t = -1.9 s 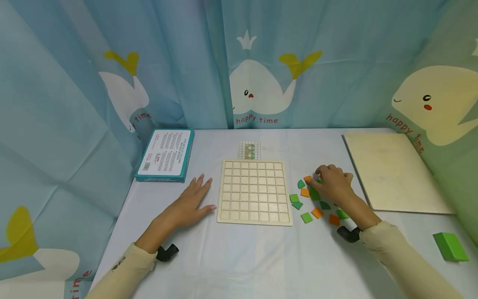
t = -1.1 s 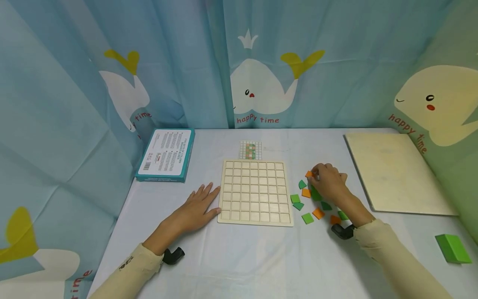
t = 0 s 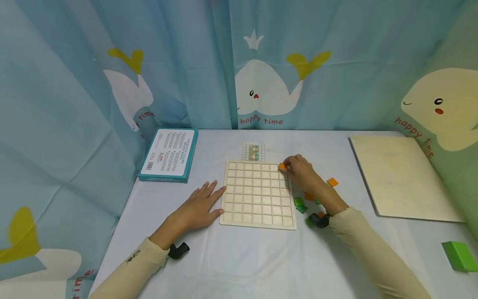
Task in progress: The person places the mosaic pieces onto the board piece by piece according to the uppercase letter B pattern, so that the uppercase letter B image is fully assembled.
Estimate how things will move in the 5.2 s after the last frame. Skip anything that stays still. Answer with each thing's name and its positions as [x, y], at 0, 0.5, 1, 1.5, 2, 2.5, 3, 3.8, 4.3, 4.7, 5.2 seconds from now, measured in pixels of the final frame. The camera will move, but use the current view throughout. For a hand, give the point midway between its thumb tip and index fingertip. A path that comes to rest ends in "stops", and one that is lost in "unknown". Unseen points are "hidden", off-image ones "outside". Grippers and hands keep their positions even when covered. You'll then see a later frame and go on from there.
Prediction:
orange square tile: [282, 167] [251, 172] stops
orange square tile: [332, 182] [332, 182] [332, 182] [332, 182] [330, 181] [327, 176] stops
light green square tile: hidden [325, 186] [325, 186] [325, 186] [325, 186] [323, 182] [317, 178] [285, 169] [261, 172] [257, 174] [257, 174]
right hand: [293, 168] [261, 174] [258, 175] [285, 176] [337, 185] [331, 179] [328, 179] [296, 169] [271, 172] [267, 176] [292, 171]

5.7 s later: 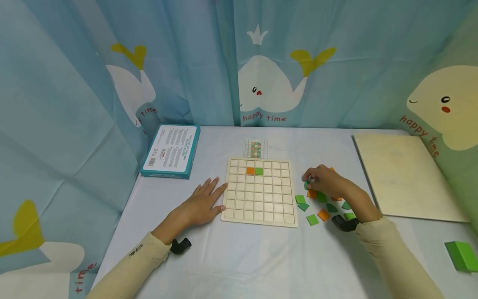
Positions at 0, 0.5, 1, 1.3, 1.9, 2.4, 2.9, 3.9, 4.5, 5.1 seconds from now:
dark green quarter-circle tile: [307, 185] [311, 180] [311, 176] [310, 175] [280, 171] [268, 171] stops
light green square tile: [300, 199] [300, 199] [300, 199] [300, 199] [300, 199] hidden hidden [299, 199] [300, 191] [279, 176]
right hand: [315, 184] [321, 178] [320, 176] [320, 175] [289, 172] [276, 173] [278, 173] [312, 193] [307, 191] [288, 178]

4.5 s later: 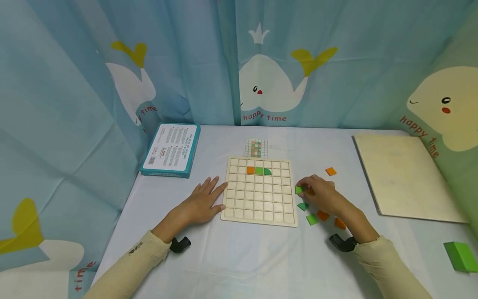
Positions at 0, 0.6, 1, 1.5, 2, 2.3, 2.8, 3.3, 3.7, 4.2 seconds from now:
orange square tile: [331, 171] [331, 171] [331, 171] [331, 171] [331, 171] [331, 171] [331, 170] [328, 168] [298, 171] [271, 179]
light green square tile: [300, 190] [279, 175] [254, 177] [250, 178] stops
right hand: [307, 191] [288, 177] [264, 179] [260, 181] [297, 162] [332, 160] [342, 170] [339, 168] [309, 172] [281, 180]

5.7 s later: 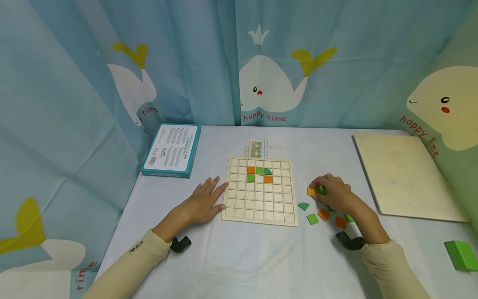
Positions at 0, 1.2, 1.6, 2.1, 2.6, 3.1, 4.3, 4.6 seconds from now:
orange square tile: [311, 191] [292, 175] [257, 185] [250, 186] stops
light green square tile: [321, 189] [321, 189] [321, 189] [321, 189] [321, 189] hidden [310, 183] [307, 181]
right hand: [321, 193] [302, 176] [268, 185] [261, 190] [263, 189] [314, 181] [320, 184] [317, 183]

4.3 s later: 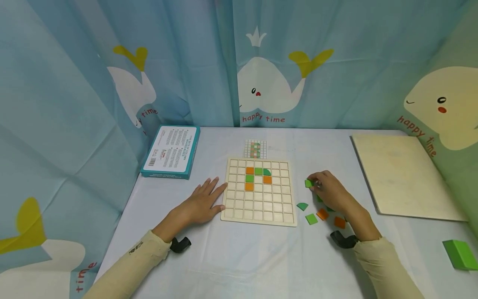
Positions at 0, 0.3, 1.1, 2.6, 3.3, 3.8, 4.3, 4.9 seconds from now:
light green square tile: [308, 184] [305, 182] [264, 183] [258, 187] stops
dark green quarter-circle tile: [346, 205] [346, 205] [346, 205] [347, 204] [346, 202] [330, 192] [282, 186] [270, 187]
right hand: [318, 185] [315, 183] [274, 184] [352, 204] [356, 206] [339, 194] [292, 188] [278, 190]

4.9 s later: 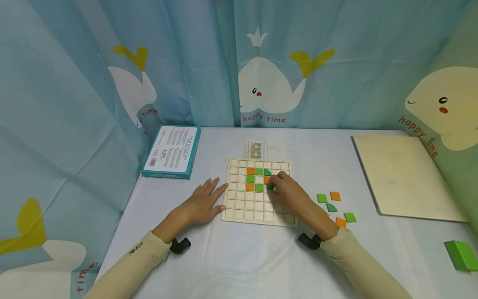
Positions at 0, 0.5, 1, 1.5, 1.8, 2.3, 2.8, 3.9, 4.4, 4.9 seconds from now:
light green square tile: [322, 198] [322, 198] [322, 198] [322, 198] [322, 198] [322, 198] [322, 198] [263, 190] [249, 195] [249, 196]
right hand: [279, 191] [278, 190] [278, 190] [280, 188] [305, 185] [342, 196] [333, 196] [271, 191] [259, 199] [274, 195]

